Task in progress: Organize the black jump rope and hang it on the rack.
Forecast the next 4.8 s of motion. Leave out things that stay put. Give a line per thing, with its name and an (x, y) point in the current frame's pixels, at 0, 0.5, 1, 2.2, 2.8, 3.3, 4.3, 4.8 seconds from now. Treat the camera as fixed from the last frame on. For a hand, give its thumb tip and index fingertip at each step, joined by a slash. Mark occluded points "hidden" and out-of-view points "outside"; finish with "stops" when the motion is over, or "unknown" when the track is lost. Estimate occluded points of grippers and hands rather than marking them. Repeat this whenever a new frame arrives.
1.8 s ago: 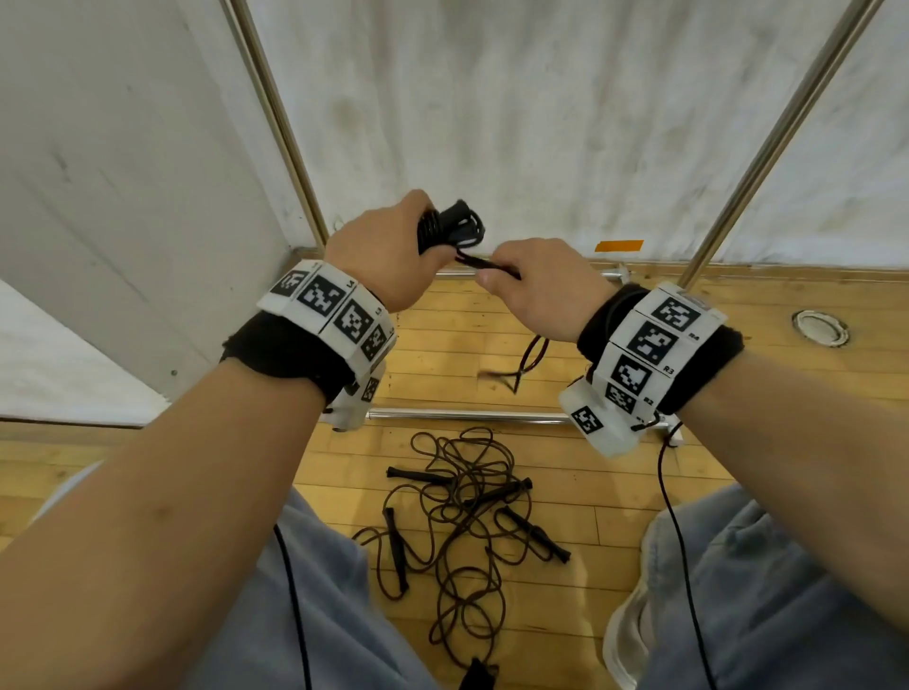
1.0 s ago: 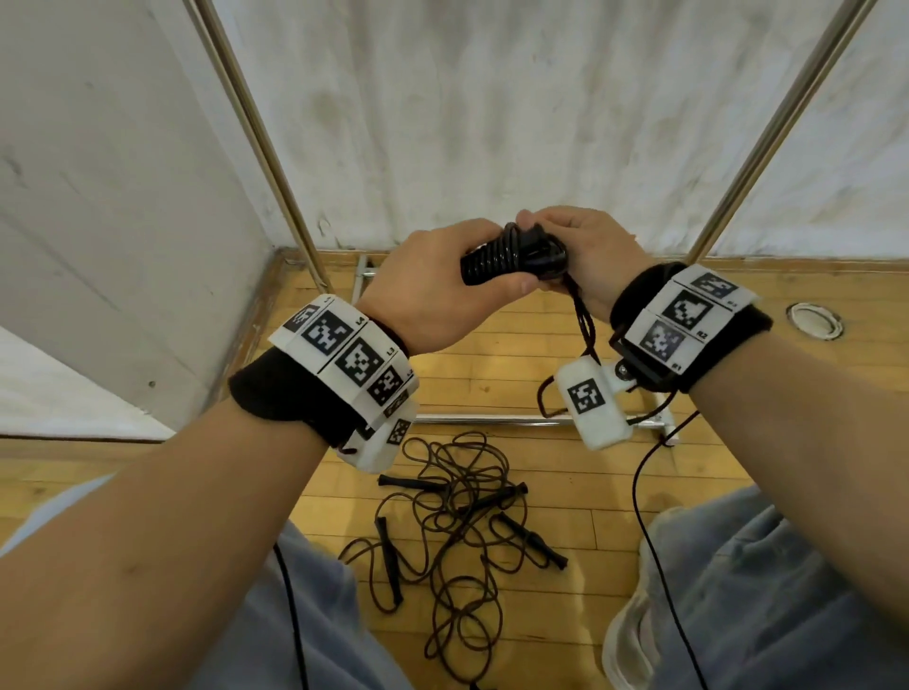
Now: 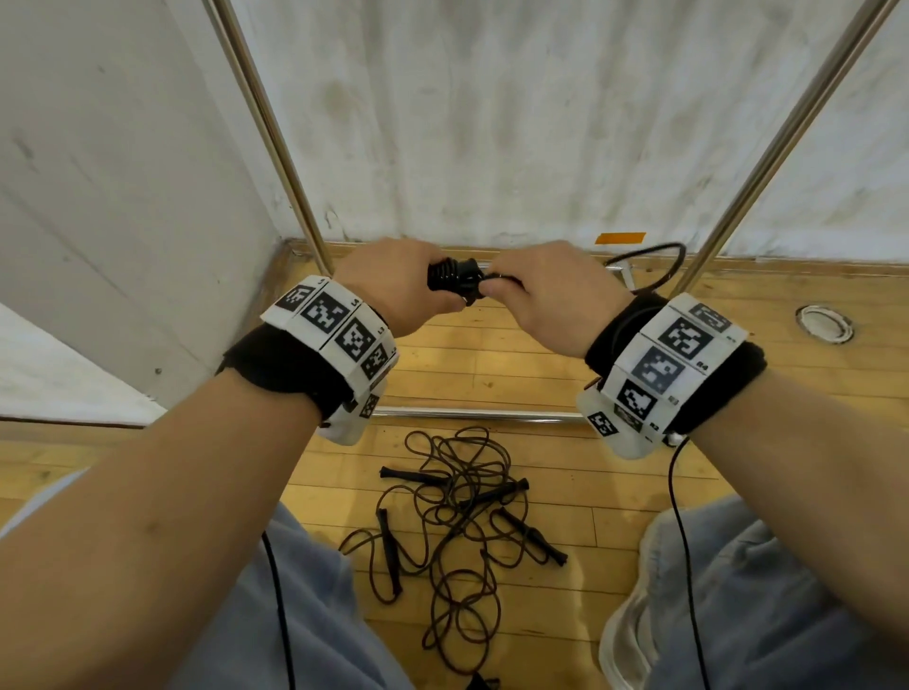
black jump rope: (454, 277) (504, 273) (498, 243) (451, 264) (447, 244) stops
left hand: (465, 295)/(451, 281) (531, 289)/(507, 280) (518, 261)/(497, 244) (467, 247)/(461, 222) (474, 269)/(447, 232) (474, 260)/(461, 225) (472, 244)/(456, 211) (471, 235)/(458, 210)
right hand: (480, 272)/(497, 292) (505, 215)/(516, 235) (515, 222)/(502, 266) (490, 271)/(477, 284) (473, 254)/(466, 276) (493, 248)/(488, 277) (496, 249)/(476, 234) (494, 236)/(487, 220)

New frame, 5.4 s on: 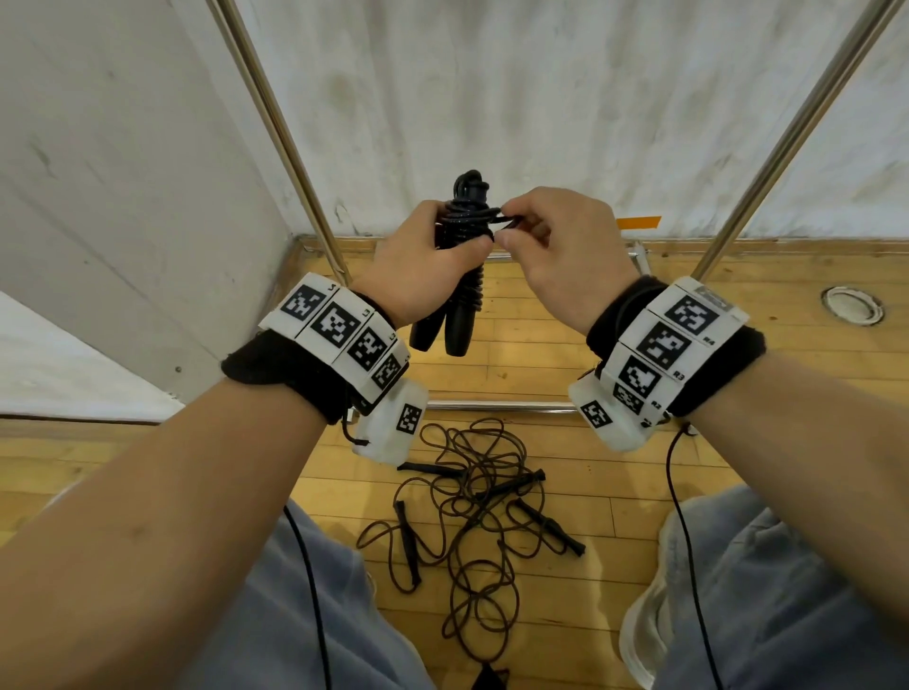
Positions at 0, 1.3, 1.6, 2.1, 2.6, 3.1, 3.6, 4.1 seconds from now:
black jump rope: (463, 245) (462, 262) (459, 264) (462, 263) (457, 263) (453, 260) (462, 261) (453, 200)
left hand: (495, 233)/(473, 216) (474, 188)/(477, 218) (475, 196)/(474, 221) (476, 199)/(476, 222) (480, 200)/(484, 220) (472, 196)/(481, 213) (483, 216)/(487, 215) (489, 200)/(457, 161)
right hand: (501, 222)/(499, 207) (483, 228)/(482, 194) (479, 237)/(474, 210) (474, 239)/(480, 217) (479, 228)/(491, 223) (492, 225)/(485, 209) (497, 224)/(491, 219) (492, 203)/(480, 205)

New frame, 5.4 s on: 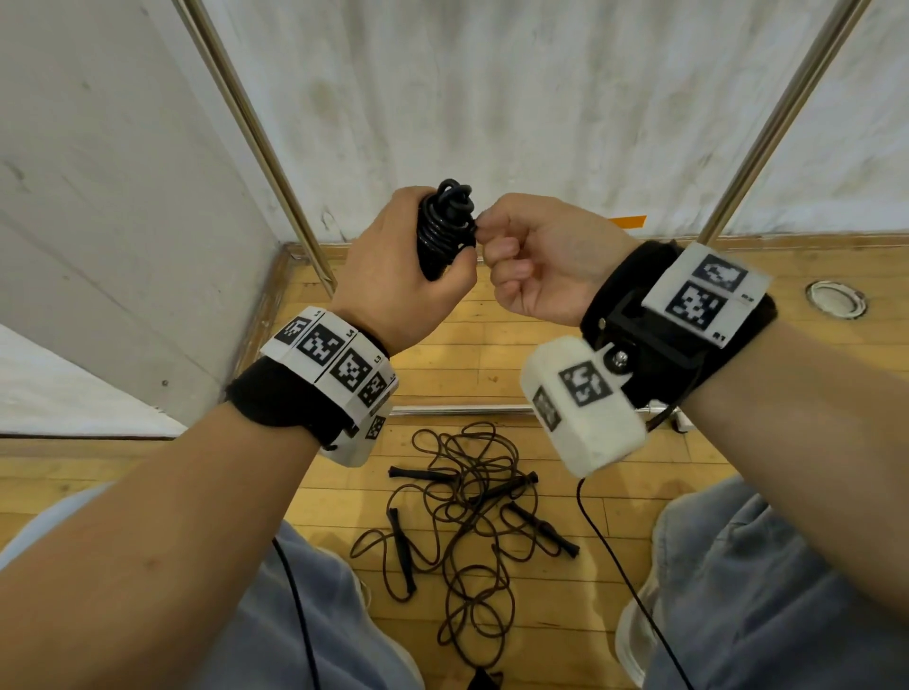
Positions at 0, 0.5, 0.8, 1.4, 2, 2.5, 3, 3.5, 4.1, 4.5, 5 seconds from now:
black jump rope: (445, 232) (444, 227) (440, 232) (455, 251) (463, 241) (478, 238) (460, 258) (513, 80) outside hidden hidden
left hand: (466, 245)/(439, 200) (467, 230)/(451, 203) (464, 234)/(450, 212) (483, 228)/(481, 200) (499, 234)/(473, 230) (520, 241)/(496, 233) (486, 237)/(480, 222) outside unknown
right hand: (471, 224)/(488, 236) (501, 210)/(524, 217) (484, 221)/(483, 252) (512, 206)/(510, 233) (525, 204)/(513, 231) (511, 201)/(502, 235) (502, 192)/(485, 216) outside unknown

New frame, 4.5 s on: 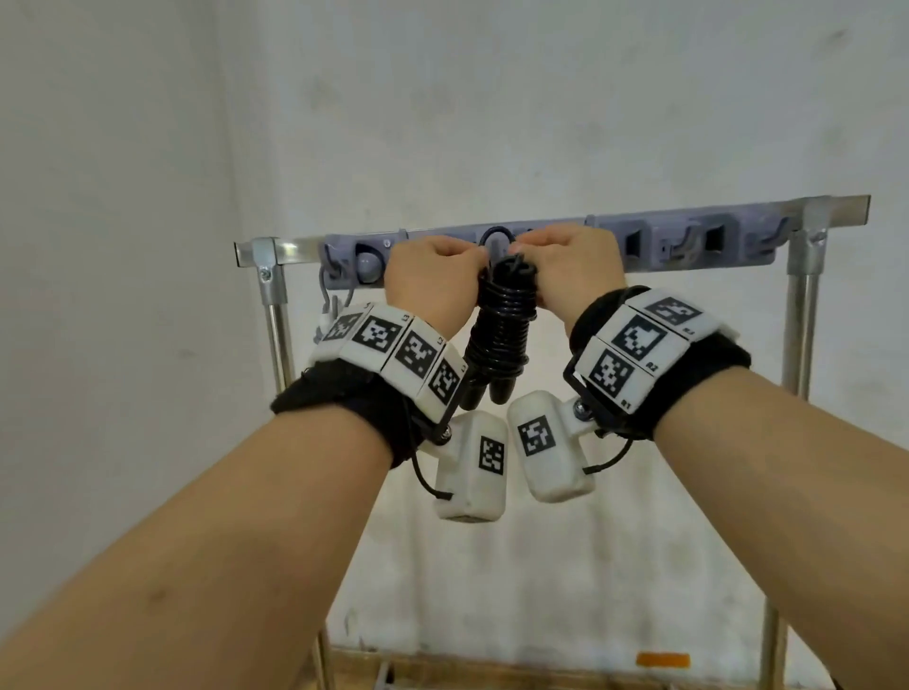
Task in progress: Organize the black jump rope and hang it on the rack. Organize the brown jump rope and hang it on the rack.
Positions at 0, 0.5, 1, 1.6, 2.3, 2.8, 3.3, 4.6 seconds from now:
black jump rope: (500, 324) (491, 343) (489, 391) hidden hidden hidden hidden hidden
left hand: (489, 253)/(502, 260) (473, 277)/(492, 276) (471, 582)/(479, 559) outside outside outside outside outside
right hand: (505, 250)/(501, 247) (507, 276)/(499, 278) (548, 518)/(542, 532) outside outside outside outside outside

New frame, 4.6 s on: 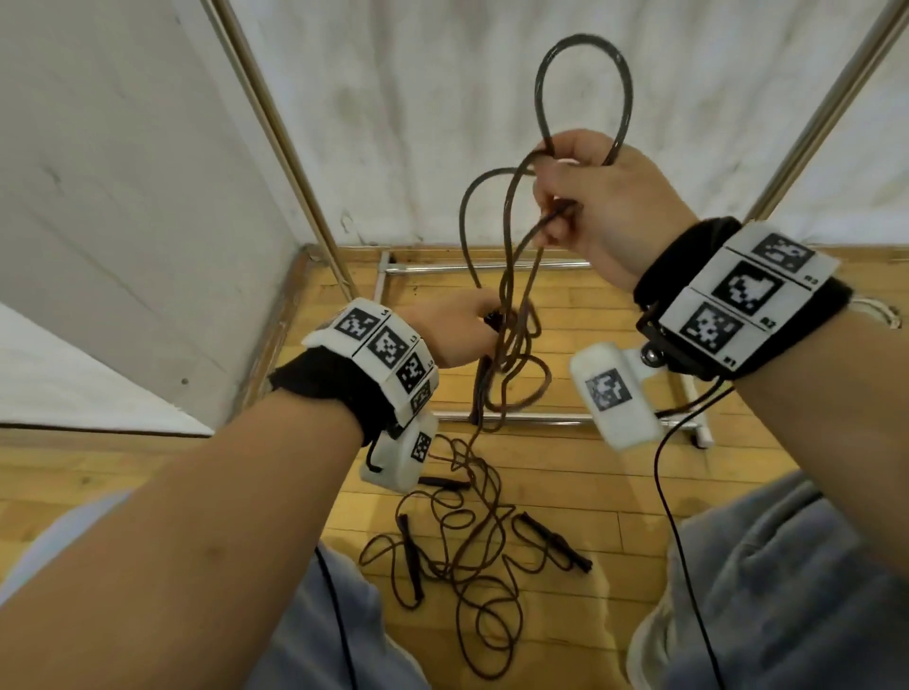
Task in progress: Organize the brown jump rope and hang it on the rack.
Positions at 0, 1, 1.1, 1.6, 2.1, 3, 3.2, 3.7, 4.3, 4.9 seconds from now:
brown jump rope: (514, 292) (533, 279) (520, 266) (484, 349) (500, 374) (536, 337) (525, 322) (546, 337) (509, 360) (498, 326)
left hand: (510, 341)/(530, 329) (465, 266)/(432, 285) (443, 191)/(409, 264) (458, 146)/(440, 199) (312, 74)/(340, 128) (355, 160)/(380, 180) (408, 192)/(411, 226) (494, 227)/(479, 252) (323, 157)/(337, 177) (481, 217)/(459, 261)
right hand: (530, 170)/(523, 163) (570, 168)/(574, 181) (562, 180)/(581, 209) (502, 273)/(543, 207) (490, 337)/(490, 352) (528, 313)/(537, 329) (539, 252)/(548, 280) (510, 267)/(518, 284) (519, 355)/(543, 381) (498, 278)/(501, 275)

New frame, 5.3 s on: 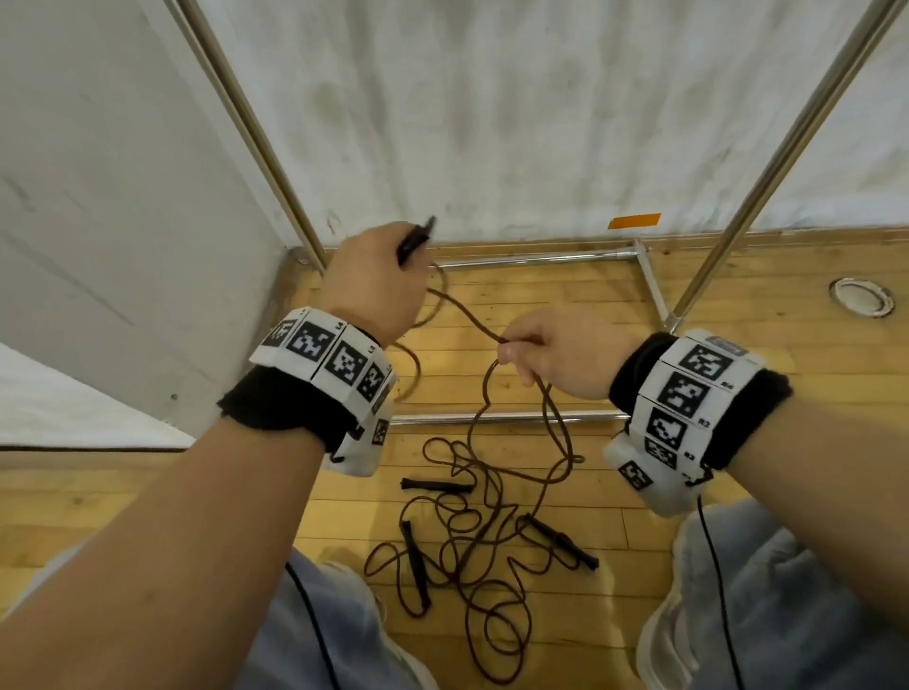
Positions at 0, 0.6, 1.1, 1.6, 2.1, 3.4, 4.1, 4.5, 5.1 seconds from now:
brown jump rope: (504, 370) (505, 327) (536, 336) (511, 369) (507, 307) (506, 342) (503, 340) (495, 371) (487, 363)
left hand: (429, 237)/(423, 265) (468, 231)/(414, 263) (444, 230)/(464, 209) (524, 309)/(498, 332) (389, 243)/(379, 266) (507, 265)/(501, 302) (509, 208)/(504, 226) (528, 283)/(521, 295) (463, 208)/(472, 231)
right hand: (493, 344)/(516, 375) (498, 340)/(524, 351) (515, 280)/(548, 318) (514, 326)/(532, 346) (593, 234)/(593, 260) (550, 214)/(541, 235) (480, 356)/(472, 362) (544, 203)/(533, 236) (463, 349)/(459, 358)

